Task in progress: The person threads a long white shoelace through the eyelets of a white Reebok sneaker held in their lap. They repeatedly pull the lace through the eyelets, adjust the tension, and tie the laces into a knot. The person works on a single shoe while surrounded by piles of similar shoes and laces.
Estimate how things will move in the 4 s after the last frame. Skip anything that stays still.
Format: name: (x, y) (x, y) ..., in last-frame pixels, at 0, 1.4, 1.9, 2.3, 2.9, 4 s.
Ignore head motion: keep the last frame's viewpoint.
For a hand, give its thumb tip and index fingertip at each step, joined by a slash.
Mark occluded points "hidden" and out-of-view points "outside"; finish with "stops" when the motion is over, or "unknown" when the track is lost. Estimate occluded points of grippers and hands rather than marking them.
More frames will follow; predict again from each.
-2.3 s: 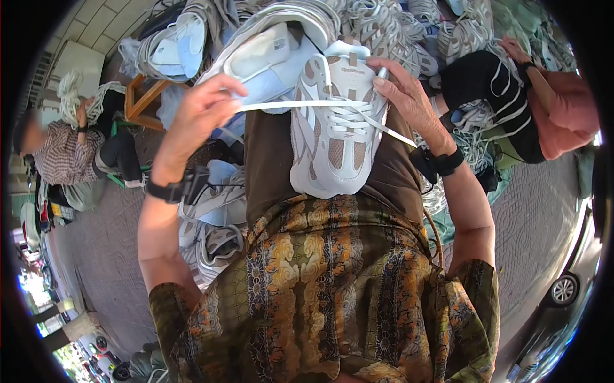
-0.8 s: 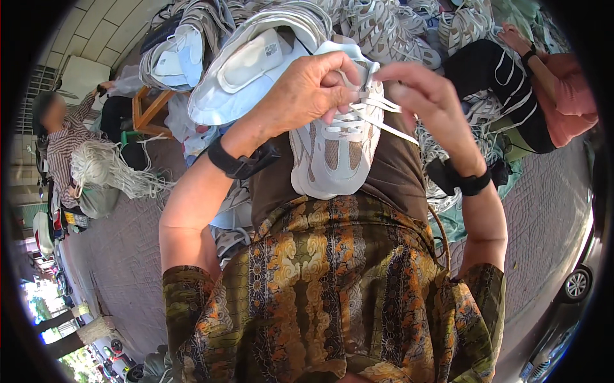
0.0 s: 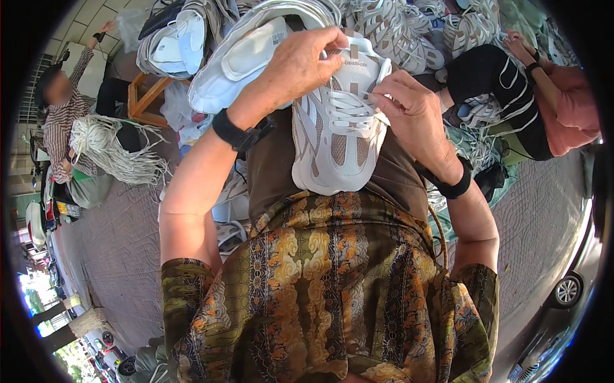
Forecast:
white and beige Reebok sneaker: (349, 121) (334, 118) (329, 133) (339, 112) (338, 116) (279, 110)
long white shoelace: (350, 110) (346, 106) (349, 121) (348, 102) (355, 102) (337, 87)
left hand: (340, 59)/(341, 45) (335, 80)/(332, 68) (341, 85)/(343, 77) (288, 89)/(292, 80) (129, 180)/(131, 185) (349, 140)/(347, 134)
right hand: (376, 100)/(377, 94) (365, 90)/(365, 85) (368, 93)/(362, 87) (379, 96)/(378, 88) (366, 70)/(366, 73) (401, 117)/(406, 115)

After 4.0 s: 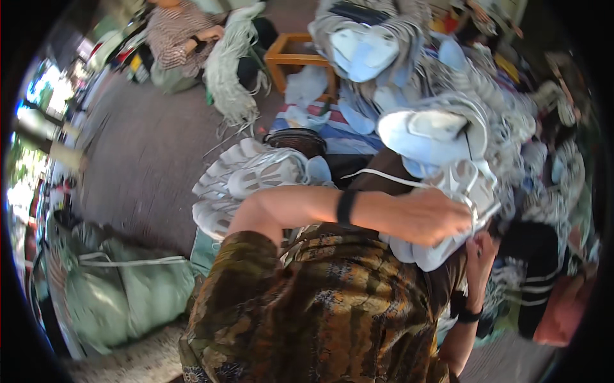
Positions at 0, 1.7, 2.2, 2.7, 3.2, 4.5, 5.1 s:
white and beige Reebok sneaker: (459, 196) (421, 249) stops
long white shoelace: (470, 199) (524, 277) (479, 266) (500, 230) (452, 206) (465, 215) (464, 217)
left hand: (452, 235)/(453, 231) (547, 305)/(573, 281) (519, 277)/(536, 257) (486, 228)/(493, 235) (396, 172)/(401, 177) (435, 252)/(435, 253) (441, 240)/(439, 238)

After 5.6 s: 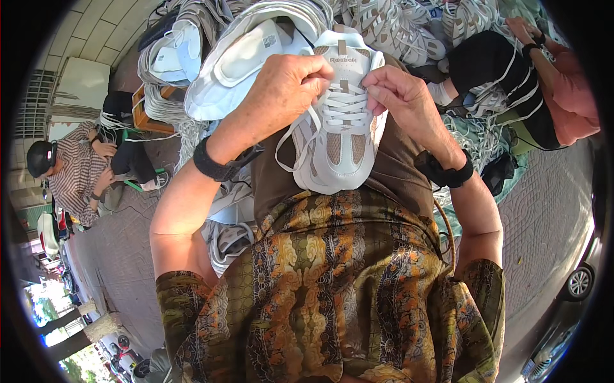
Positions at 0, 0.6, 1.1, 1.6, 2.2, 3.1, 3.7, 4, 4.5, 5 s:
long white shoelace: (345, 105) (344, 106) (342, 108) (341, 108) (339, 106) (347, 111) (348, 106) (348, 102) (359, 102) (349, 101)
left hand: (321, 82)/(329, 75) (326, 77)/(324, 71) (316, 87)/(324, 78) (319, 84)/(326, 77) (315, 88)/(313, 83) (337, 84)/(328, 84) (334, 85)/(334, 87) (313, 81)/(318, 83) (324, 73)/(327, 56) (301, 101)/(297, 93)
right hand: (372, 89)/(364, 86) (368, 88)/(361, 88) (367, 91)/(360, 90) (365, 89)/(359, 91) (363, 89)/(357, 90) (365, 87)/(365, 84) (377, 88)/(381, 84) (505, 127)/(506, 127) (517, 189)/(517, 190) (396, 125)/(398, 112)

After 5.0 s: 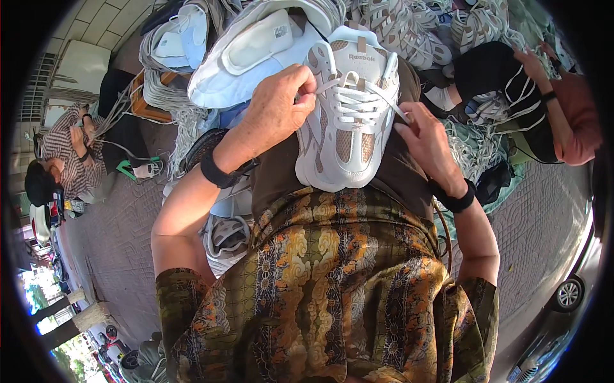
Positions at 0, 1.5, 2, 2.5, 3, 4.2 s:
left hand: (310, 96)/(306, 88) (338, 68)/(343, 53) (333, 82)/(328, 83) (339, 78)/(333, 78) (341, 74)/(346, 69) (348, 70)/(348, 60)
right hand: (402, 126)/(404, 114) (423, 111)/(423, 92) (404, 113)/(405, 105) (404, 105)/(408, 110) (425, 71)/(426, 85) (451, 97)/(456, 122)

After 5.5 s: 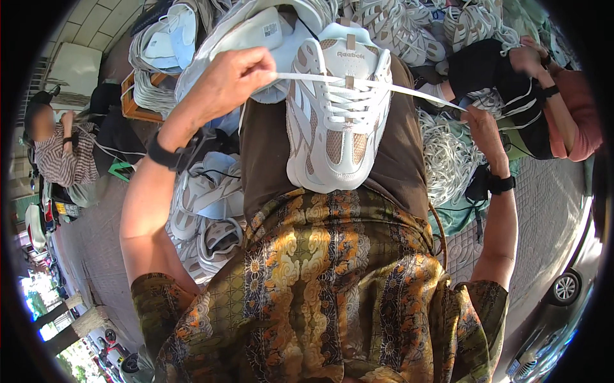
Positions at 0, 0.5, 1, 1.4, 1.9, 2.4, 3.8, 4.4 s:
left hand: (272, 80)/(263, 79) (210, 127)/(207, 126) (132, 158)/(131, 161) (116, 176)/(119, 170) (230, 102)/(236, 89) (305, 75)/(307, 70) (297, 67)/(327, 53) (304, 87)/(332, 71)
right hand: (467, 115)/(466, 115) (501, 154)/(501, 155) (509, 170)/(509, 169) (505, 158)/(503, 154) (398, 88)/(391, 75) (391, 99)/(388, 87) (416, 66)/(406, 48) (396, 94)/(384, 76)

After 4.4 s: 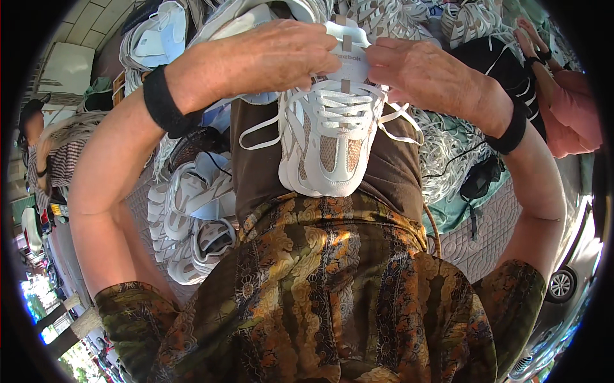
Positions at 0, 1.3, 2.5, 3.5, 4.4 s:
white and beige Reebok sneaker: (342, 117) (334, 132) (334, 132) (335, 117) (342, 114)
long white shoelace: (343, 106) (335, 121) (344, 96) (336, 97) (344, 95)
left hand: (295, 86)/(325, 70) (388, 251)/(386, 245) (325, 58)/(320, 58) (119, 65)/(132, 54) (309, 89)/(303, 83)
right hand: (392, 94)/(380, 75) (258, 48)/(256, 55) (407, 104)/(401, 107) (374, 94)/(381, 97) (417, 78)/(414, 73)

